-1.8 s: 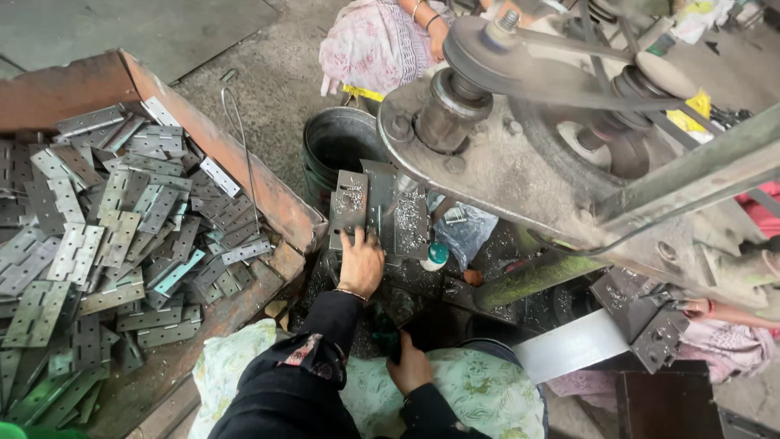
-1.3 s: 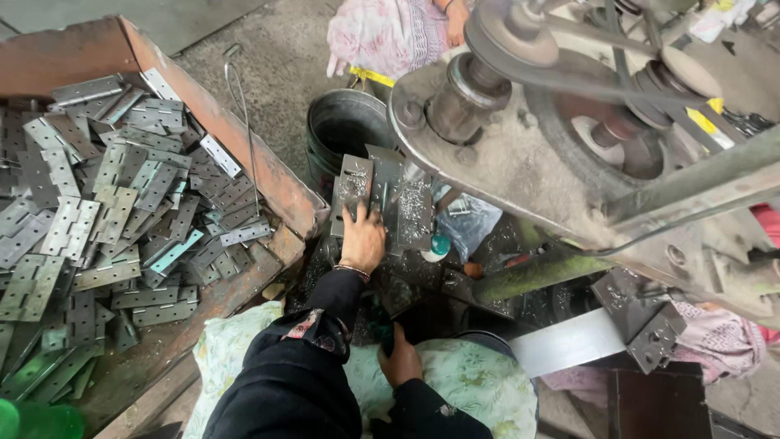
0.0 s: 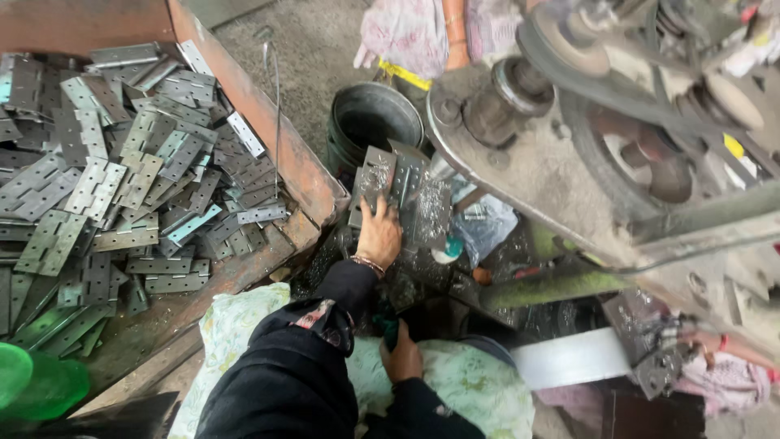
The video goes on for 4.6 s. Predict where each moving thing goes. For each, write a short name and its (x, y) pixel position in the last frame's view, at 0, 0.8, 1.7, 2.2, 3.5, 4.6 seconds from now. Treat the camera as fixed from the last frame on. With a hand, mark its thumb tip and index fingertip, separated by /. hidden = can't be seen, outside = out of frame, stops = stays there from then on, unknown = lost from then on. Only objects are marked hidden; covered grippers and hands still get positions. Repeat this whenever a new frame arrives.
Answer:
steel hinge: (403, 195) (405, 189) (405, 179) stops
steel hinge: hidden hidden (68, 226) (142, 205) (397, 225) (395, 217)
drill press lever with green grip: (388, 328) (388, 332) (407, 312) (404, 313) (390, 330) (395, 326)
left hand: (397, 237)/(391, 222) (404, 225)/(400, 207) (119, 233)/(102, 211) (141, 221)/(127, 196) (397, 235)/(387, 227) (394, 233)/(389, 227)
right hand: (378, 347)/(398, 321) (383, 344)/(405, 323) (403, 331)/(420, 308) (399, 331)/(416, 306) (383, 343)/(403, 317) (388, 344)/(406, 319)

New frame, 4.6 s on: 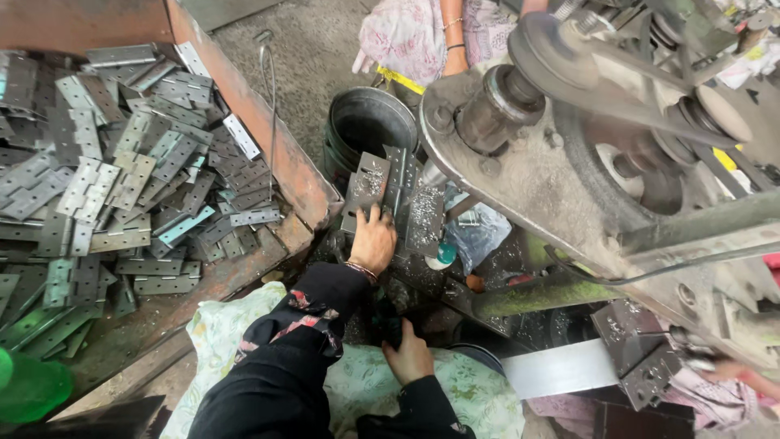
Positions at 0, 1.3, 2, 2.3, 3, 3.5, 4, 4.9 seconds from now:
steel hinge: (392, 219) (399, 191) (394, 209) (393, 236) (411, 242) (394, 230) (392, 212) (399, 204)
drill press lever with green grip: (391, 330) (391, 329) (392, 327) (394, 325) (409, 353) (395, 341) (382, 330) (386, 336)
left hand: (391, 236)/(387, 229) (394, 225)/(387, 212) (382, 246)/(378, 237) (377, 270)/(380, 254) (406, 232)/(409, 225) (378, 246)/(380, 231) (388, 240)/(380, 234) (395, 230)/(391, 216)
right hand: (384, 348)/(403, 323) (386, 346)/(405, 320) (386, 343)/(407, 316) (386, 340)/(408, 315) (427, 264)/(434, 254) (389, 271)/(397, 244) (376, 350)/(396, 318) (381, 350)/(401, 321)

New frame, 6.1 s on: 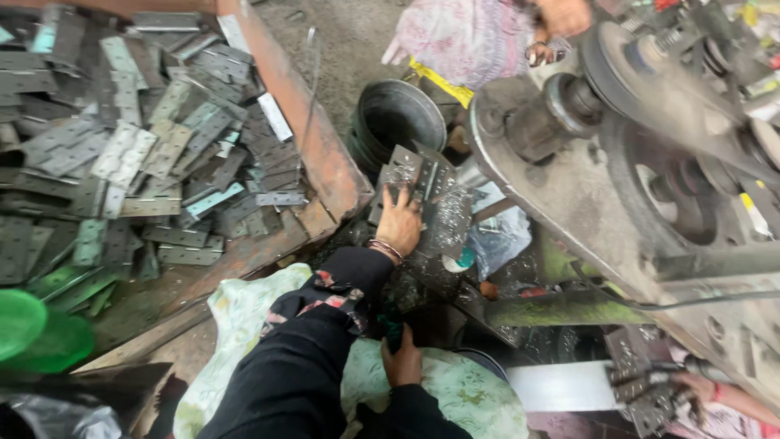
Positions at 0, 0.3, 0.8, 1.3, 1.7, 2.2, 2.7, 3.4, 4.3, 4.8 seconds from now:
steel hinge: (167, 150) (167, 150) (167, 150) (161, 136) (225, 167) (428, 228) (422, 218) (417, 216) (418, 210) (418, 196)
drill press lever with green grip: (392, 333) (401, 329) (417, 311) (414, 319) (407, 317) (408, 322) (394, 326) (392, 326) (386, 333) (390, 328)
left hand: (419, 222)/(417, 206) (401, 213)/(399, 198) (181, 195)/(177, 177) (178, 154)/(173, 148) (227, 184)/(216, 159) (396, 233)/(402, 209) (401, 241)/(395, 232) (398, 238)/(391, 233) (405, 231)/(403, 218) (407, 228)/(400, 211)
right hand: (382, 340)/(405, 323) (391, 338)/(417, 314) (413, 329)/(432, 306) (410, 335)/(428, 314) (400, 334)/(419, 312) (397, 335)/(420, 310) (383, 338)/(404, 316) (383, 338)/(403, 315) (373, 344)/(396, 324) (382, 339)/(402, 317)

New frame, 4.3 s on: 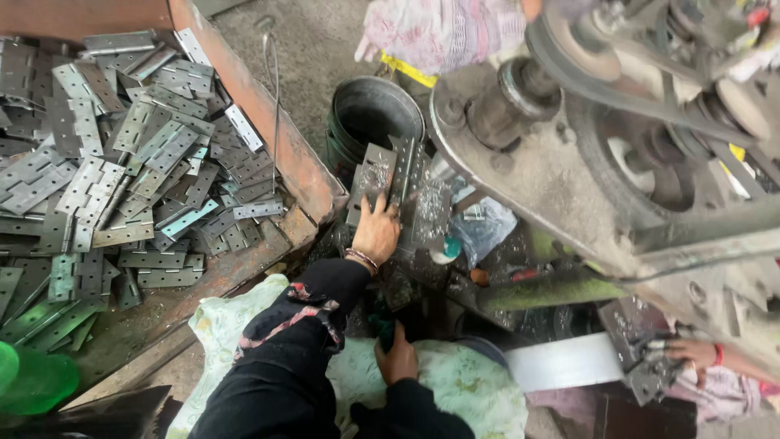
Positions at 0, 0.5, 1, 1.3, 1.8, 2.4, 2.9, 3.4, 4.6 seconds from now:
steel hinge: (400, 207) (397, 193) (401, 186) (404, 176) (399, 192) (394, 230) (421, 242) (397, 223) (401, 201)
drill press lever with green grip: (385, 332) (388, 326) (392, 324) (382, 330) (390, 330) (393, 323) (412, 350) hidden (395, 324)
left hand: (393, 228)/(389, 214) (394, 225)/(386, 208) (393, 218)/(389, 203) (396, 213)/(391, 203) (389, 227)/(385, 217) (377, 267)/(381, 249) (405, 234)/(410, 225) (390, 247)/(389, 225) (397, 230)/(390, 223)
right hand: (373, 344)/(395, 321) (382, 339)/(400, 315) (384, 336)/(403, 311) (376, 345)/(397, 318) (383, 343)/(402, 319) (386, 337)/(407, 312) (431, 266)/(440, 254) (396, 271)/(404, 244) (388, 343)/(407, 312)

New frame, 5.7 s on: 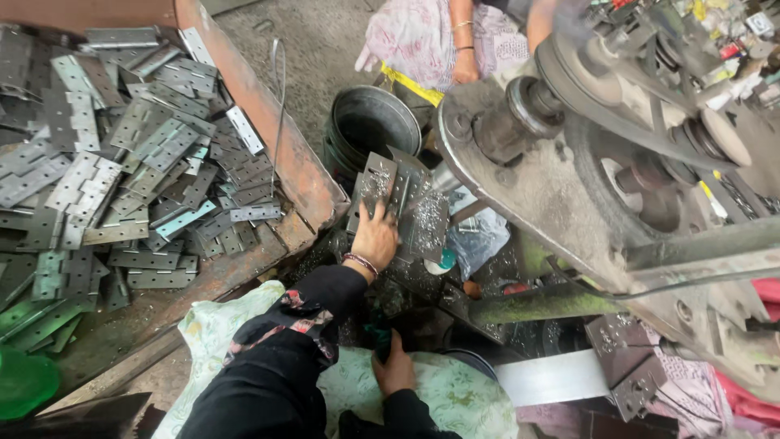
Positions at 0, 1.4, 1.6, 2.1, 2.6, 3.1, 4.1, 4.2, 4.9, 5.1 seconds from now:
steel hinge: (403, 200) (406, 185) (406, 185) (406, 185) (406, 185) (406, 185) (406, 185) (406, 185) hidden hidden
shiny steel hinge: (85, 185) (88, 177) (101, 170) (140, 190) (401, 228) (407, 232) (401, 216) (400, 210) (402, 198) (405, 197)
drill press lever with green grip: (381, 341) (404, 315) (404, 319) (395, 318) (393, 327) (391, 328) (388, 335) (388, 333) (376, 342) (377, 340)
left hand: (397, 238)/(392, 221) (132, 201)/(111, 173) (118, 191)/(97, 168) (163, 204)/(135, 187) (390, 258)/(390, 235) (387, 263)/(397, 242) (389, 244)/(383, 237) (391, 238)/(386, 231) (392, 226)/(385, 220) (392, 229)/(385, 223)
right hand: (375, 349)/(396, 322) (402, 334)/(417, 312) (400, 337)/(416, 315) (390, 337)/(408, 312) (384, 344)/(406, 319) (384, 342)/(403, 316) (379, 349)/(399, 323) (380, 348)/(398, 323) (370, 351)/(392, 326) (366, 350)/(388, 327)

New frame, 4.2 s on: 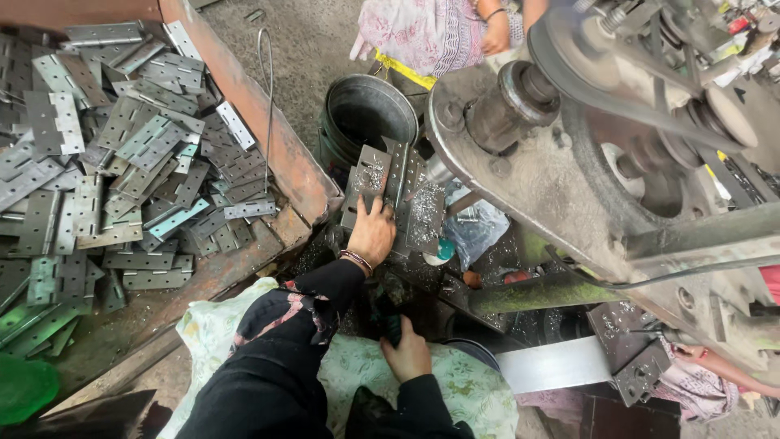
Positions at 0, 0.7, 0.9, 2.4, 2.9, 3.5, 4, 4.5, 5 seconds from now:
shiny steel hinge: (396, 205) (398, 192) (401, 190) (389, 233) (400, 246) (398, 223) (388, 216) (398, 210) (399, 202)
drill press lever with green grip: (391, 328) (380, 338) (381, 336) (389, 325) (407, 354) (394, 342) (384, 332) (390, 330) (382, 335)
left hand: (391, 233)/(386, 225) (391, 220)/(384, 214) (392, 222)/(384, 217) (369, 271)/(375, 252) (382, 237)/(387, 224) (385, 240)/(387, 222) (386, 241)/(381, 233) (390, 238)/(383, 233) (395, 231)/(389, 217)
right hand: (383, 343)/(402, 318) (374, 347)/(396, 321) (370, 346)/(392, 322) (381, 338)/(403, 313) (405, 299)/(418, 282) (394, 269)/(401, 245) (380, 350)/(398, 319) stops

